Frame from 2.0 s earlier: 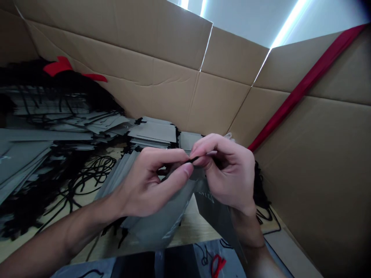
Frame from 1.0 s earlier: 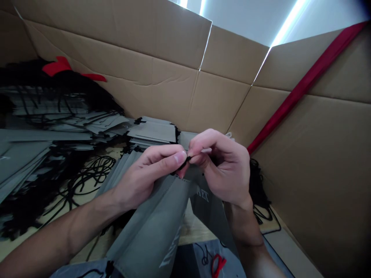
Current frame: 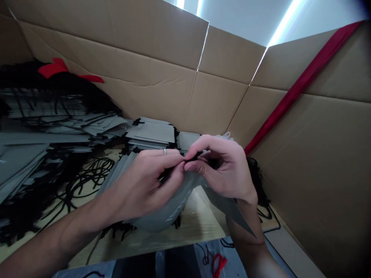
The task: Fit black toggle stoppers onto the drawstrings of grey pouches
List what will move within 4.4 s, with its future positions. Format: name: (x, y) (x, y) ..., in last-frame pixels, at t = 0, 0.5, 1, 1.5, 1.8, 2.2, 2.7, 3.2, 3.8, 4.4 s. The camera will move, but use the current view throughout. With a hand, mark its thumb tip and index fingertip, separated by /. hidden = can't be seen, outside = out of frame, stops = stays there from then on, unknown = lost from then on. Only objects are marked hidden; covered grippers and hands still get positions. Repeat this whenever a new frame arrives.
grey drawstring pouch: (165, 207) (169, 199) (168, 204) (181, 208) (185, 221) (177, 200) (166, 156) (180, 199) (177, 195) (181, 192)
flat grey fabric piece with INTEX logo: (227, 207) (224, 214) (224, 209) (224, 201) (223, 205) (236, 204) (238, 230) (235, 225) (227, 218) (233, 218)
left hand: (185, 165)/(180, 183) (181, 165)/(183, 166) (187, 162)/(187, 171) (191, 174)/(183, 191) (191, 182)/(185, 198) (186, 163)/(180, 178) (152, 112)/(143, 122) (187, 154)/(187, 148) (185, 156)/(187, 152) (185, 158)/(188, 159)
right hand: (176, 171)/(186, 164) (173, 169)/(183, 166) (177, 165)/(188, 163) (186, 181)/(193, 169) (190, 179)/(197, 172) (207, 159)/(202, 152) (185, 184)/(182, 160) (192, 161)/(194, 175) (186, 158)/(190, 155) (192, 158)/(188, 160)

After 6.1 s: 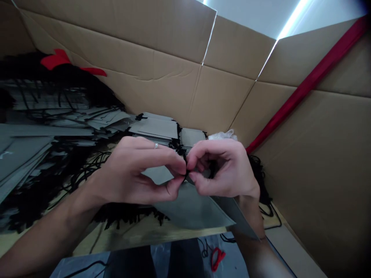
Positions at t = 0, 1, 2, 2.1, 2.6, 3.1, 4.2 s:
flat grey fabric piece with INTEX logo: (238, 214) (230, 207) hidden hidden hidden hidden (247, 219)
left hand: (178, 175)/(181, 174) (181, 167)/(183, 169) (182, 165)/(185, 171) (183, 166)/(184, 170) (192, 165)/(198, 149) (193, 162)/(199, 155) (193, 170)/(192, 178)
right hand: (192, 177)/(191, 175) (197, 166)/(192, 166) (194, 165)/(194, 166) (194, 167)/(195, 166) (194, 158)/(195, 159) (189, 147)/(191, 150) (188, 186)/(198, 167)

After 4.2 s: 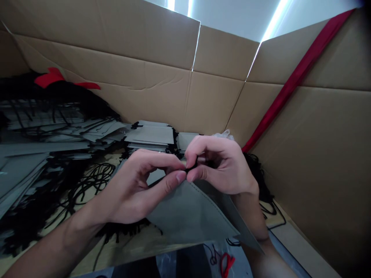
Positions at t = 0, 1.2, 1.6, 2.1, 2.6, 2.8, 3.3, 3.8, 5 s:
grey drawstring pouch: (188, 212) (196, 213) (198, 209) (180, 221) (176, 231) (183, 230) (183, 220) (192, 221) (175, 214)
flat grey fabric piece with INTEX logo: (238, 220) (232, 204) (229, 209) (226, 216) (218, 210) (216, 198) (230, 208) (228, 209) (224, 194)
left hand: (185, 175)/(185, 183) (180, 168)/(180, 183) (187, 170)/(182, 180) (184, 174)/(183, 187) (179, 185)/(170, 206) (184, 175)/(169, 195) (191, 182)/(185, 195) (190, 196)/(173, 214) (183, 167)/(182, 181)
right hand: (179, 192)/(189, 172) (174, 186)/(183, 166) (171, 178)/(183, 169) (177, 182)/(186, 173) (188, 187)/(188, 172) (186, 176)/(186, 160) (185, 190)/(190, 171) (192, 190)/(193, 174) (186, 161)/(186, 164)

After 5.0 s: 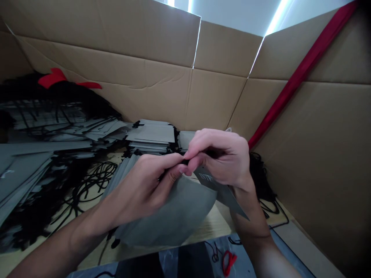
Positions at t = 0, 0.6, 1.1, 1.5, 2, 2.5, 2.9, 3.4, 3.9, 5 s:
grey drawstring pouch: (174, 212) (184, 239) (199, 224) (194, 224) (195, 224) (200, 212) (186, 227) (188, 227) (177, 236) (174, 237)
flat grey fabric piece with INTEX logo: (223, 193) (214, 203) (215, 188) (213, 193) (211, 199) (219, 200) (212, 192) (206, 186) (199, 185) (199, 182)
left hand: (183, 166)/(182, 179) (185, 179)/(183, 196) (180, 170)/(184, 187) (179, 171)/(179, 186) (179, 175)/(167, 190) (184, 181)/(180, 200) (174, 168)/(175, 185) (183, 158)/(180, 177) (184, 152)/(169, 179) (184, 151)/(171, 180)
right hand: (184, 159)/(185, 162) (193, 186)/(191, 169) (179, 176)/(188, 169) (173, 193)/(183, 174) (175, 172)/(185, 176) (191, 194)/(190, 177) (178, 177)/(181, 159) (185, 157)/(184, 147) (196, 159)/(217, 142) (201, 156)/(212, 153)

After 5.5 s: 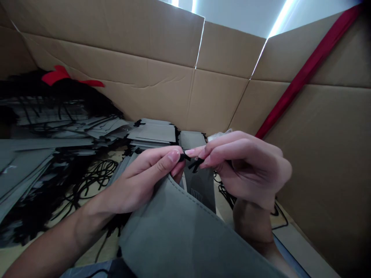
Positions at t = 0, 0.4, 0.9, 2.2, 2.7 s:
grey drawstring pouch: (177, 236) (172, 237) (158, 239) hidden (149, 169)
flat grey fabric piece with INTEX logo: (200, 188) (200, 184) (191, 188) hidden (196, 197)
left hand: (185, 150)/(171, 179) (185, 152)/(170, 181) (184, 151)/(165, 181) (131, 99)/(136, 126) (142, 155)/(138, 147)
right hand: (200, 160)/(205, 170) (207, 149)/(214, 158) (197, 152)/(202, 167) unknown

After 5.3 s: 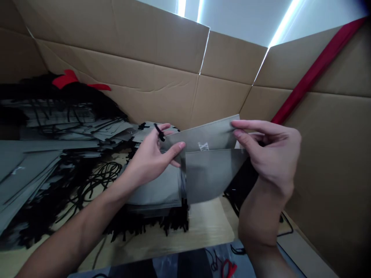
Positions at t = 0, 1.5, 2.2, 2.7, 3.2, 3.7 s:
flat grey fabric piece with INTEX logo: (210, 174) (208, 216) (191, 222) (196, 216) (197, 224) (192, 219)
grey drawstring pouch: (203, 137) (180, 201) (174, 206) (179, 208) (182, 203) (174, 210)
right hand: (232, 131)/(229, 124) (201, 166)/(199, 164) (199, 173)/(197, 173) (201, 173)/(201, 171) (200, 174)/(200, 171) (197, 170)/(196, 171)

